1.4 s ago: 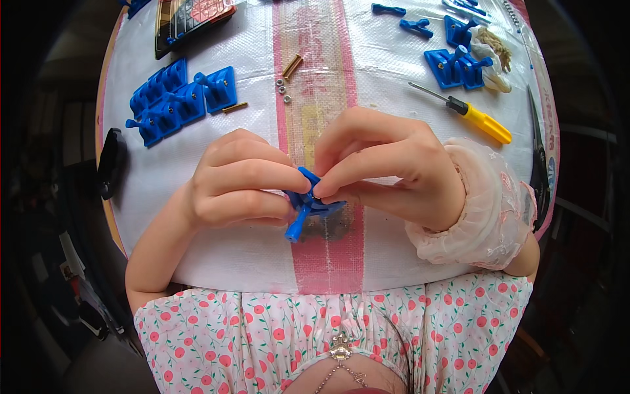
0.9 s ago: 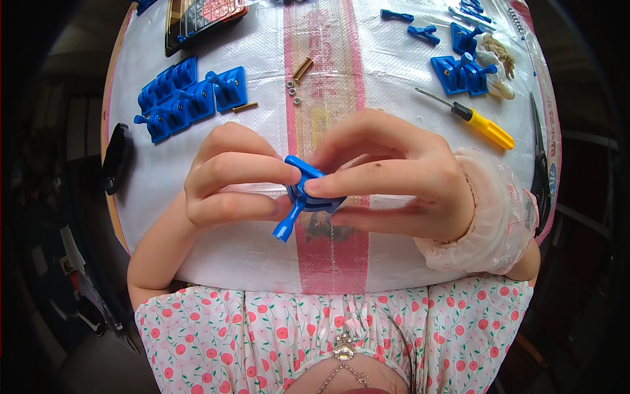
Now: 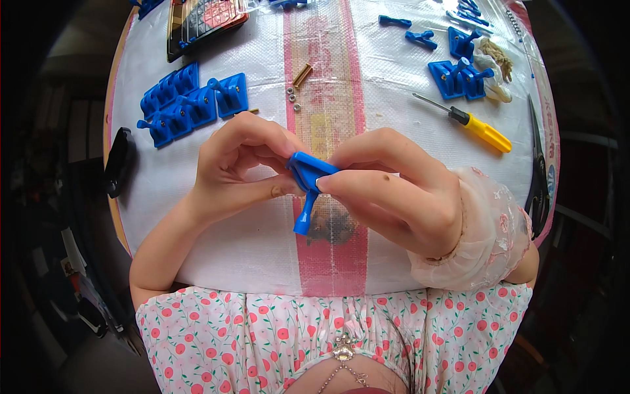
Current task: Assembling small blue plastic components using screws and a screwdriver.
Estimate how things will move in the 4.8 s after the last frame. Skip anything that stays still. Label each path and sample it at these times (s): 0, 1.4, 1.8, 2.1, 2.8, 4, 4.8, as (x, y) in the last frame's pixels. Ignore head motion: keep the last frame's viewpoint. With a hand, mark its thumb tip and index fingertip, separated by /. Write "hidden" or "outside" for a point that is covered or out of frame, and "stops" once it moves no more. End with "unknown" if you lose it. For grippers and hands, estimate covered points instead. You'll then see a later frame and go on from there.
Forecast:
blue plastic bracket with lever and screw: (311, 177) (320, 150) (314, 140) (309, 136) (306, 120) stops
yellow-handled screwdriver: (471, 122) (471, 122) (471, 122) (451, 119) (394, 161) (386, 161) (388, 149)
left hand: (297, 196)/(276, 150) (301, 161)/(304, 145) (306, 154)/(296, 138) (294, 150)/(285, 135) (295, 128)/(282, 120) (297, 130)/(281, 121) (296, 137)/(282, 119)
right hand: (346, 198)/(329, 177) (332, 139)/(332, 123) (383, 93)/(382, 79) (454, 123)/(455, 107) (387, 176)/(392, 151) (384, 173)/(387, 151) (394, 160)/(400, 137)

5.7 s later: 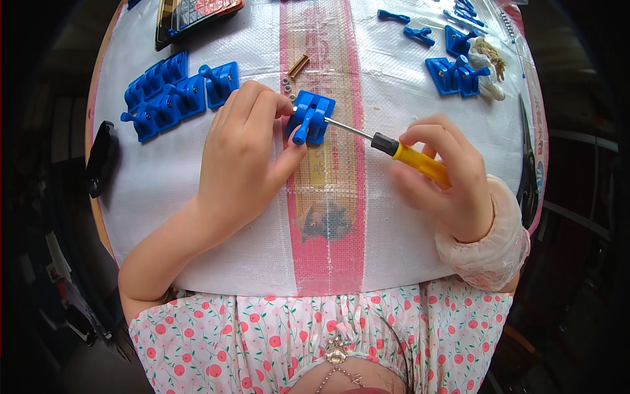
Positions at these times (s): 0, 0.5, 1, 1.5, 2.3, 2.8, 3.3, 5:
blue plastic bracket with lever and screw: (311, 118) (311, 120) (314, 123) (313, 122) (305, 116) (306, 135) (314, 137) (314, 135)
left hand: (290, 139)/(283, 115) (292, 138)/(283, 117) (297, 141)/(288, 116) (298, 137)/(301, 104) (297, 132)/(313, 92) (299, 151)/(319, 106) (311, 151)/(311, 120) (313, 151)/(306, 125)
right hand: (401, 163)/(409, 147) (406, 167)/(412, 146) (407, 180)/(417, 156) (412, 163)/(422, 142) (419, 161)/(424, 141) (421, 160)/(418, 140) (425, 160)/(427, 139) (424, 161)/(428, 137)

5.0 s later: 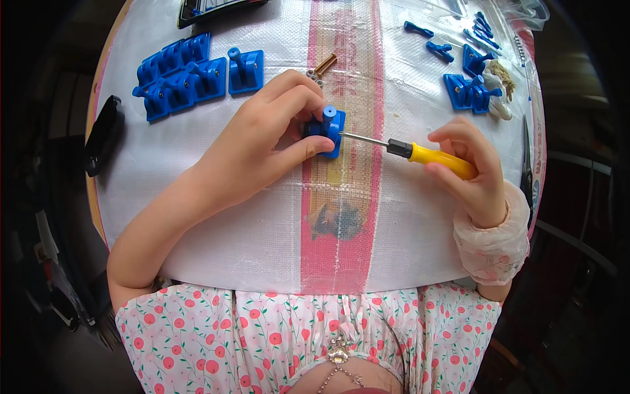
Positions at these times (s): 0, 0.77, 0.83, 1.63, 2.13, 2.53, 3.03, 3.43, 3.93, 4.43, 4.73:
left hand: (324, 146)/(321, 120) (311, 141)/(317, 127) (311, 140)/(317, 127) (313, 138)/(318, 126) (313, 138)/(320, 126) (313, 137)/(321, 127) (313, 139)/(320, 126) (312, 139)/(321, 127) (313, 140)/(319, 125) (316, 137)/(320, 120) (319, 146)/(330, 117)
right hand: (428, 166)/(434, 143) (427, 175)/(436, 152) (428, 174)/(442, 150) (420, 178)/(428, 153) (423, 176)/(433, 155) (425, 161)/(431, 150) (422, 182)/(433, 159) (427, 171)/(432, 158) (432, 168)/(434, 150) (430, 160)/(429, 147) (424, 170)/(419, 146)

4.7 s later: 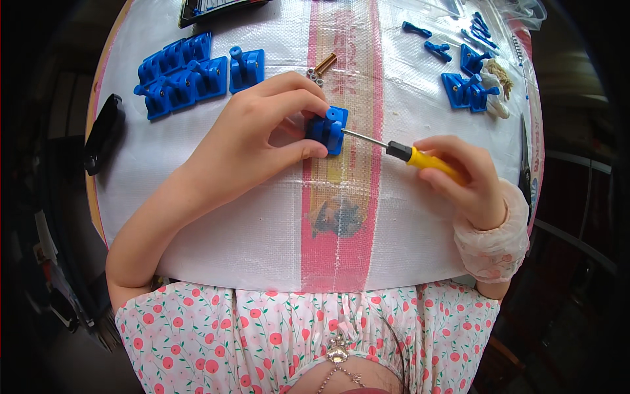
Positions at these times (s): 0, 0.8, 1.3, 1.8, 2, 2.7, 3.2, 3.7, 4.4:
yellow-handled screwdriver: (412, 156) (410, 159) (413, 163) (413, 166) (410, 170) (403, 175) (401, 176) (407, 163) (408, 164)
left hand: (320, 145)/(331, 117) (312, 153)/(326, 128) (315, 150)/(332, 124) (313, 136)/(326, 121) (311, 135)/(324, 122) (310, 142)/(325, 120) (311, 146)/(328, 117) (310, 144)/(327, 114) (313, 148)/(328, 120)
right hand: (423, 170)/(419, 146) (416, 155)/(406, 165) (421, 162)/(412, 166) (424, 186)/(413, 158) (421, 187)/(410, 159) (412, 194)/(397, 175) (408, 193)/(396, 173) (413, 176)/(401, 162) (409, 180)/(408, 158)

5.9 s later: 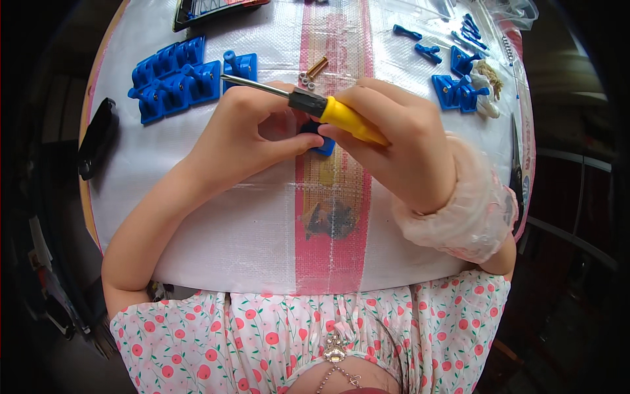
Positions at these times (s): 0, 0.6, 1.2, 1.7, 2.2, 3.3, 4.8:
blue plastic bracket with lever and screw: (320, 138) (316, 135) (398, 104) (423, 107) (416, 87) stops
yellow-handled screwdriver: (327, 109) (324, 103) (419, 79) (430, 83) (445, 99) (422, 133) (422, 133)
blue plastic bracket base: (192, 52) (192, 52) (192, 52) (192, 52) (192, 52) (200, 53) (327, 141)
small blue plastic lever: (408, 33) (408, 33) (408, 33) (408, 33) (408, 33) (408, 33) (359, 132)
left hand: (310, 142)/(314, 117) (308, 139)/(314, 109) (325, 135)/(331, 85) (311, 133)/(324, 115) (162, 50)/(173, 41) (188, 58)/(195, 36) (327, 165)/(348, 116)
right hand: (333, 132)/(339, 105) (327, 127)/(325, 103) (410, 106)/(413, 87) (435, 102)/(443, 95) (444, 117)/(448, 92) (437, 131)/(440, 119) (363, 141)/(361, 111)

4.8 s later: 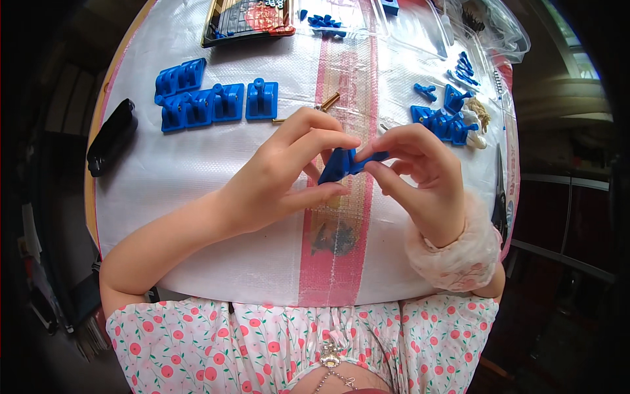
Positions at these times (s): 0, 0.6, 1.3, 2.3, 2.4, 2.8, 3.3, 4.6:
blue plastic bracket base: (337, 166) (321, 170) (316, 159) (327, 178) (325, 181) (324, 176) (321, 165) (315, 164)
small blue plastic lever: (369, 160) (346, 172) hidden (317, 138) (320, 142) (319, 139) (309, 131) (302, 129)
brass screw: (329, 100) (329, 100) (329, 100) (318, 102) (320, 100) (320, 99) hidden (329, 160)
left hand: (334, 188)/(357, 145) (326, 184)/(337, 151) (317, 172)/(328, 150) (318, 145)/(326, 157) (320, 148)/(326, 160) (315, 144)/(327, 150) (312, 138)/(321, 143) (299, 136)/(321, 133)
right hand: (369, 168)/(370, 141) (348, 185)/(348, 168) (337, 178)/(335, 159) (343, 120)/(334, 107) (345, 121)/(336, 108) (347, 117)/(337, 103) (354, 119)/(347, 108) (341, 173)/(341, 148)

